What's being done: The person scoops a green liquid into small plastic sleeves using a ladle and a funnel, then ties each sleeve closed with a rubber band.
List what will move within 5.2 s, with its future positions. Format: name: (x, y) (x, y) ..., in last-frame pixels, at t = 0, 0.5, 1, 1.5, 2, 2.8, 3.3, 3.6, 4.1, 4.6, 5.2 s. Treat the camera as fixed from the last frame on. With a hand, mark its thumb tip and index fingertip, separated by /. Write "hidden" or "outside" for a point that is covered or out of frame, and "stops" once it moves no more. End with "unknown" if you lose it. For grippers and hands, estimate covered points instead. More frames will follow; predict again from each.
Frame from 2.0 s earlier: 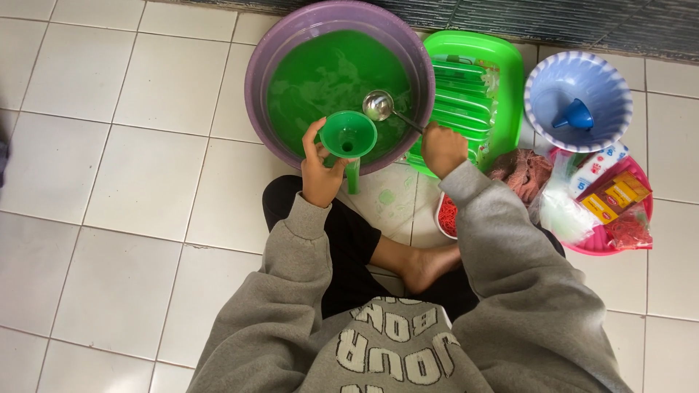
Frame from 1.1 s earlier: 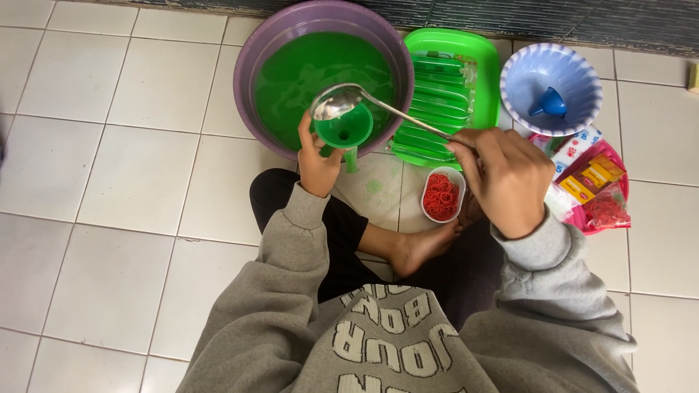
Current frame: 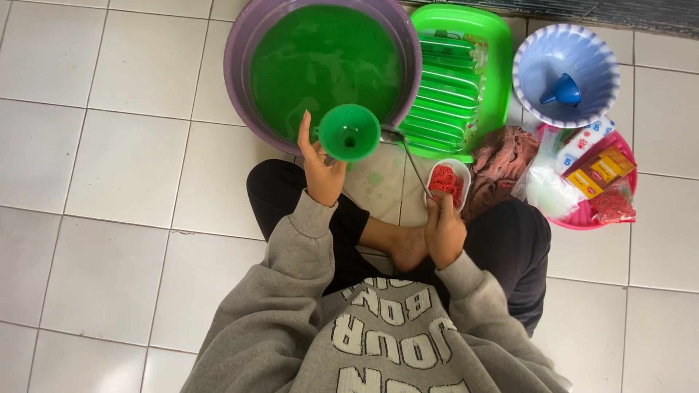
metal ladle: (406, 151) (392, 208) stops
green funnel: (348, 133) (380, 170) (386, 177) (425, 147) (409, 185) stops
plastic sleeve of green liquid: hidden hidden hidden (379, 185) (385, 180) (408, 213) (410, 216) (404, 204) (422, 231) (425, 233) (423, 241)
left hand: (349, 143)/(307, 113) (380, 172)/(336, 144) (377, 180)/(351, 149) (381, 179)/(361, 153) (393, 176)/(371, 148) (430, 201)/(423, 164) (430, 193)/(421, 203) (418, 188)/(404, 197) (423, 196)/(412, 211) (424, 197)/(416, 216) (431, 205)/(422, 224)
right hand: (430, 202)/(433, 195) (407, 228)/(405, 221) (403, 199)/(403, 194) (432, 168)/(437, 167) (406, 186)/(408, 175) (423, 195)/(427, 194) (441, 212)/(433, 190) (383, 206)/(404, 192) (431, 214)/(410, 204) (424, 216)/(416, 207) (410, 253)/(409, 224)

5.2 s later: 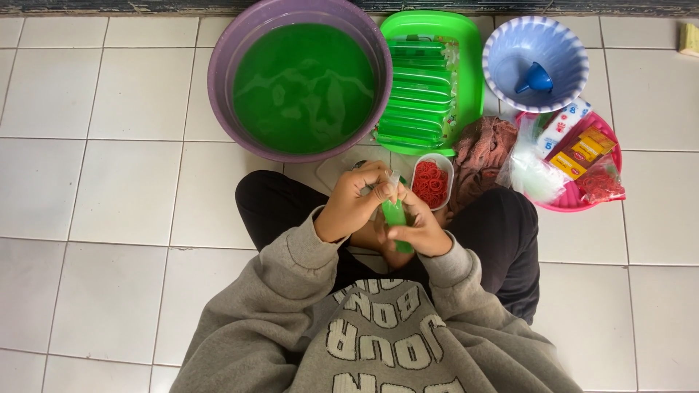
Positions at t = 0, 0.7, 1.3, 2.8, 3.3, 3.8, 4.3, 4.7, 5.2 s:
plastic sleeve of green liquid: (395, 218) (395, 220) (400, 182) (388, 220) (408, 207) (470, 247) (457, 239) (407, 178) (395, 224)
red rubber band: hidden hidden hidden (411, 177) hidden hidden hidden (398, 212) (396, 195)
left hand: (396, 181)/(392, 202) (397, 178)/(394, 198) (407, 146)/(409, 161) (396, 173)/(400, 182) (430, 175)/(425, 181) (404, 203)/(401, 221) (440, 195)/(431, 204) (408, 159)/(409, 176) (428, 177)/(429, 195)
right hand: (386, 233)/(384, 206) (403, 201)/(376, 218) (417, 195)/(417, 193) (434, 173)/(423, 180) (398, 248)/(408, 264) (438, 203)/(413, 212) (396, 221)/(383, 248) (410, 252)/(395, 262) (438, 262)/(423, 266)

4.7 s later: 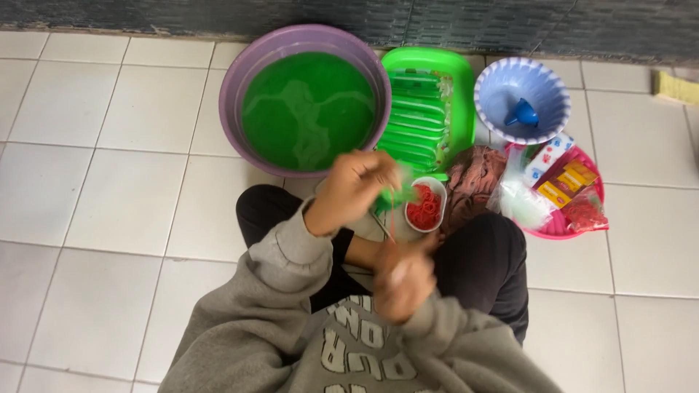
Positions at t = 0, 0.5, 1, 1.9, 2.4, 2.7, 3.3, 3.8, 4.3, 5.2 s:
plastic sleeve of green liquid: (401, 192) (388, 233) (372, 224) (394, 193) (381, 194) (362, 197) (354, 186) (390, 198) (398, 202) (398, 212)
red rubber band: (392, 224) (391, 209) (389, 195) hidden hidden (367, 204) (372, 189) hidden hidden hidden
left hand: (403, 175)/(403, 191) (420, 191)/(421, 208) (380, 174)/(384, 192) (390, 180)/(393, 188) (376, 184)/(379, 192) (360, 171)/(362, 184) (348, 170)/(359, 183) (398, 184)/(395, 194) (398, 193)/(391, 194) (407, 212)/(407, 201)
right hand: (402, 263)/(387, 272) (428, 275)/(414, 279) (406, 203)/(398, 210) (386, 216)/(378, 207) (366, 213)/(368, 212) (364, 214)/(367, 213) (419, 198)/(400, 183) (386, 207)/(381, 197) (395, 206)/(401, 209) (398, 201)/(394, 198)

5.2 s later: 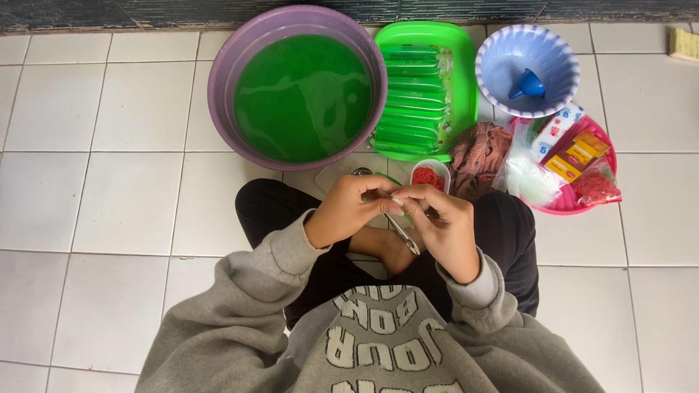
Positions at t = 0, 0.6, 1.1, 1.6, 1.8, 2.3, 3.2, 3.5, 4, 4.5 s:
plastic sleeve of green liquid: (399, 207) (385, 198) (381, 192) (392, 208) (391, 208) (391, 211) (389, 204) (408, 225) (396, 221) (382, 199)
red rubber band: hidden (377, 202) (399, 192) (398, 200) (395, 201) (393, 201) hidden hidden (397, 205) hidden
left hand: (408, 207)/(407, 194) (375, 177)/(379, 187) (393, 208)/(401, 209) (382, 200)/(378, 184) (382, 201)/(381, 190) (385, 201)/(397, 192) (384, 192)/(388, 200) (394, 200)/(398, 208) (385, 200)/(391, 207) (361, 185)/(380, 187)
right hand: (398, 197)/(393, 194) (392, 221)/(389, 215) (397, 188)/(416, 156) (388, 200)/(413, 167) (390, 199)/(400, 192) (401, 201)/(406, 190) (393, 209)/(404, 210) (411, 234)/(424, 228) (417, 188)/(411, 207) (389, 193)/(368, 185)

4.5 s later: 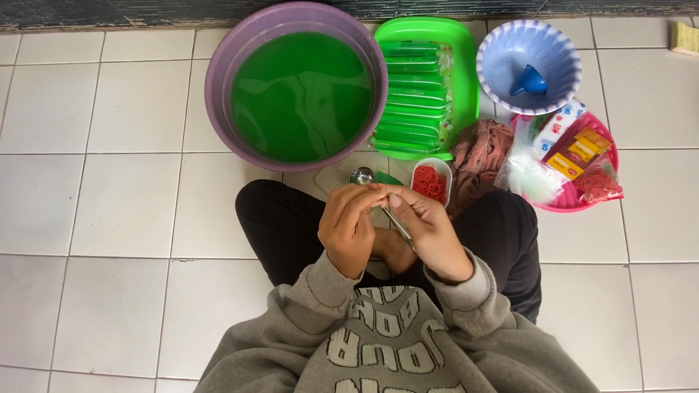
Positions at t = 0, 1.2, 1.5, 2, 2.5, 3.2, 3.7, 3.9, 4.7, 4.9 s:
plastic sleeve of green liquid: (384, 202) (385, 212) (397, 212) (430, 131) (422, 97) (422, 108) stops
red rubber band: hidden (391, 206) (391, 200) (407, 111) hidden hidden hidden hidden hidden hidden
left hand: (364, 188)/(383, 191) (380, 194)/(375, 193) (387, 184)/(382, 183) (398, 146)/(388, 126) (418, 119)/(412, 90) (426, 115)/(414, 84) (473, 151)/(476, 135) (491, 167)/(494, 159) (495, 149)/(489, 148) (486, 145)/(484, 137)
right hand: (392, 196)/(370, 188) (402, 177)/(388, 180) (408, 198)/(384, 207) (455, 149)/(455, 141) (430, 102)/(428, 91) (438, 106)/(446, 81) (498, 151)/(508, 148) (512, 162)/(528, 157) (520, 159)/(522, 161) (525, 162)/(530, 162)

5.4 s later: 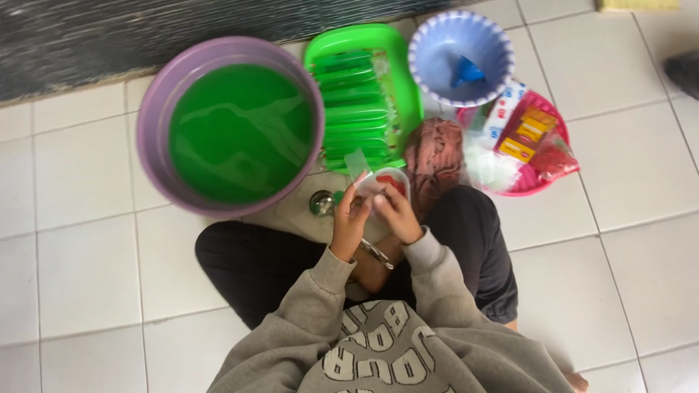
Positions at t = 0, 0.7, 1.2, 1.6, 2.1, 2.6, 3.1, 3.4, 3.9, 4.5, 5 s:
metal ladle: (363, 242) (363, 242) (363, 242) (363, 242) (363, 242) (363, 242) (363, 242) (363, 242) (352, 218) (283, 148) hidden
green funnel: (339, 200) (341, 209) (349, 199) (340, 212) (345, 219) (336, 228) (315, 258) (305, 243) (258, 214) (285, 208) (289, 211)
empty clear plastic sleeve: (362, 175) (282, 226) (305, 236) (311, 239) (314, 240) (316, 249) hidden hidden hidden hidden hidden
left hand: (372, 195)/(364, 168) (284, 222)/(286, 222) (313, 230)/(306, 229) (317, 234)/(311, 231) (320, 236)/(315, 232) (324, 241)/(321, 231) (321, 253)/(273, 259) (305, 245)/(278, 243) (259, 218)/(230, 209) (284, 214)/(263, 203) (289, 216)/(272, 205)
right hand: (377, 192)/(371, 184) (339, 223)/(341, 209) (362, 219)/(367, 218) (353, 235)/(357, 233) (355, 241)/(357, 240) (345, 252)/(345, 251) (330, 266)/(325, 268) (353, 231)/(357, 219) (388, 224)/(402, 224) (329, 162)/(324, 157) (285, 117)/(280, 114)

